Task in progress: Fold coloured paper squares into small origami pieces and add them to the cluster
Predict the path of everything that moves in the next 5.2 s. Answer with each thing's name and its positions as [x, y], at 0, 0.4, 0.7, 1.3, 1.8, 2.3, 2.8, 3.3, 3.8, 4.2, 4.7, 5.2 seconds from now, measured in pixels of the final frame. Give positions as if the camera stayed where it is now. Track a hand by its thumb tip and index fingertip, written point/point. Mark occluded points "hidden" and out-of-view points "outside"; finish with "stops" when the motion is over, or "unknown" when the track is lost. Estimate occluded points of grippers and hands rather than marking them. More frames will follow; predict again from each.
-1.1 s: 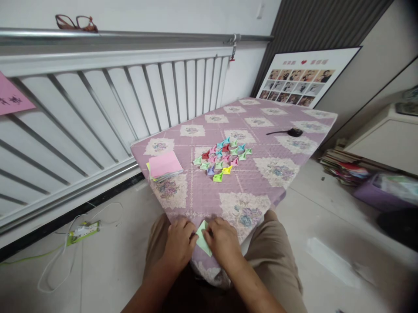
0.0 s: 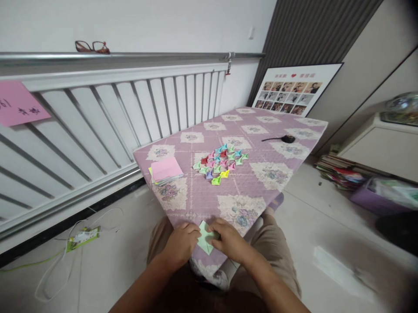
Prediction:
left hand: [197, 239]/[203, 240] [201, 248]/[205, 239] [203, 247]/[206, 240] [199, 239]/[205, 237] [203, 235]/[204, 240] [203, 230]/[202, 235] [202, 235]/[204, 235] [203, 248]/[210, 238] [198, 255]/[209, 243] [199, 255]/[210, 244] [197, 254]/[209, 245] [192, 257]/[208, 247]
right hand: [212, 239]/[208, 233] [214, 248]/[209, 240] [212, 241]/[211, 240] [214, 238]/[209, 236] [219, 240]/[212, 242] [218, 231]/[216, 233] [215, 234]/[217, 237] [217, 243]/[212, 236] [226, 244]/[219, 233] [214, 231]/[212, 232] [214, 234]/[211, 233] [216, 240]/[215, 240]

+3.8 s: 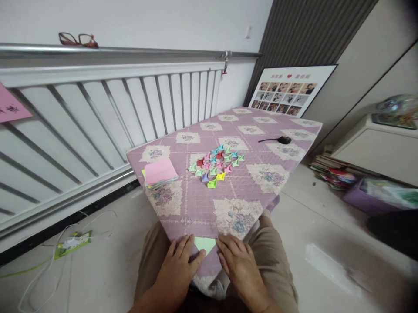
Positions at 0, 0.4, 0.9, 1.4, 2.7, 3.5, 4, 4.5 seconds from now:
light green origami paper: [204, 245] [201, 246] [201, 246] [204, 249] [219, 170] [218, 172] [212, 175] [212, 173]
left hand: [193, 265]/[204, 251] [193, 265]/[204, 252] [191, 263]/[204, 253] [186, 266]/[203, 255] [216, 165]/[214, 168] [215, 170]/[212, 176] [208, 170]/[206, 179] [208, 169]/[206, 178]
right hand: [221, 252]/[215, 241] [209, 239]/[206, 239] [209, 242]/[206, 241] [211, 248]/[210, 248] [220, 166]/[221, 173] [219, 169]/[221, 176] [222, 163]/[220, 170] [217, 168]/[213, 173]

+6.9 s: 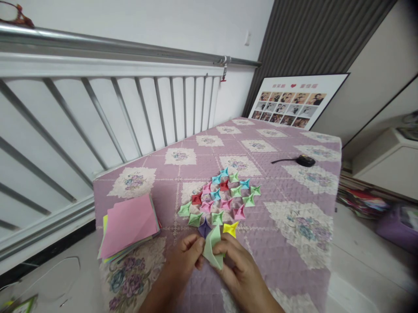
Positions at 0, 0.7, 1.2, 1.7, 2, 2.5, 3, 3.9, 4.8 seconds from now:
light green origami paper: [213, 248] [209, 249] [211, 255] [209, 259] [211, 258] [210, 254] [211, 260] [211, 247] [215, 244]
left hand: [205, 236]/[201, 256] [206, 248]/[201, 252] [209, 251]/[207, 259] [210, 254]/[207, 261] [210, 252]/[211, 259] [212, 266]/[218, 265] [222, 274]/[230, 281] [212, 255]/[210, 234] [212, 252]/[213, 258]
right hand: [212, 255]/[212, 261] [213, 250]/[216, 263] [211, 259]/[209, 263] [208, 279]/[206, 277] [208, 277]/[206, 274] [214, 270]/[209, 257] [216, 254]/[215, 263] [214, 248]/[218, 258] [220, 238]/[225, 248]

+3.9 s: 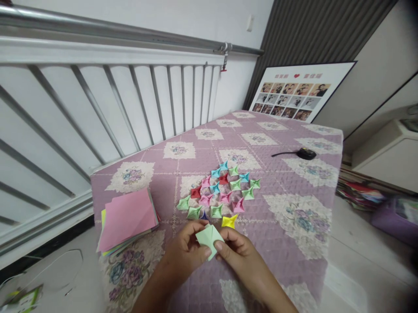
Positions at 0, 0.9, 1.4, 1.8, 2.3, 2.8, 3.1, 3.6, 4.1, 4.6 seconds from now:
light green origami paper: [210, 239] [214, 236] [216, 240] [219, 241] [211, 247] [214, 246] [216, 245] [211, 239] [209, 234] [206, 231]
left hand: [211, 248]/[209, 227] [211, 244]/[212, 250] [210, 247]/[208, 252] [211, 253]/[205, 259] [207, 238]/[205, 243] [211, 243]/[210, 244] [213, 245]/[214, 247] [208, 240]/[212, 241] [209, 239]/[213, 231] [210, 239]/[214, 230]
right hand: [214, 240]/[217, 250] [219, 230]/[225, 241] [222, 226]/[224, 235] [226, 226]/[228, 238] [214, 233]/[218, 244] [213, 233]/[217, 244] [217, 231]/[219, 242] [216, 230]/[214, 230] [216, 233]/[214, 223] [213, 240]/[212, 241]

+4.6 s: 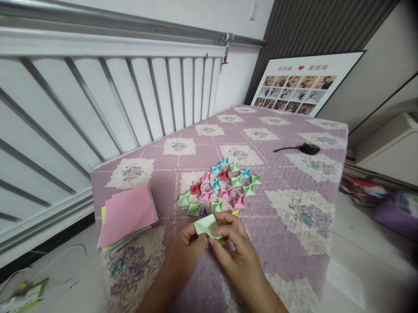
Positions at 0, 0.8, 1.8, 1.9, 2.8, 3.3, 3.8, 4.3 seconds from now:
light green origami paper: [207, 228] [212, 234] [213, 232] [215, 233] [217, 231] [213, 228] [209, 227] [209, 226]
left hand: [210, 235]/[215, 226] [215, 238]/[215, 235] [208, 236]/[209, 241] [210, 237]/[209, 245] [214, 240]/[214, 239] [210, 237]/[210, 241] [208, 233]/[207, 236] [208, 234]/[212, 229]
right hand: [214, 236]/[213, 238] [210, 233]/[210, 223] [212, 229]/[211, 234] [212, 229]/[212, 234] [214, 229]/[213, 234] [213, 229]/[216, 239] [216, 226]/[219, 236] [214, 231]/[213, 224]

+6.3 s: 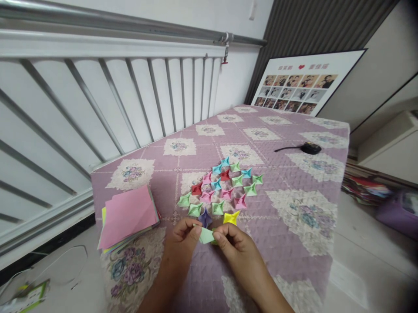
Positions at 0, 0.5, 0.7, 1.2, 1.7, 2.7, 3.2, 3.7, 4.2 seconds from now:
light green origami paper: [206, 236] [205, 236] [205, 236] [208, 227] [215, 234] [214, 241] [213, 244] [213, 243] [212, 237]
left hand: [201, 226]/[200, 227] [195, 224]/[195, 230] [196, 223]/[196, 226] [204, 232]/[205, 236] [210, 237]/[210, 241] [209, 233]/[210, 242] [209, 235]/[209, 243] [208, 237]/[208, 243] [209, 232]/[207, 229]

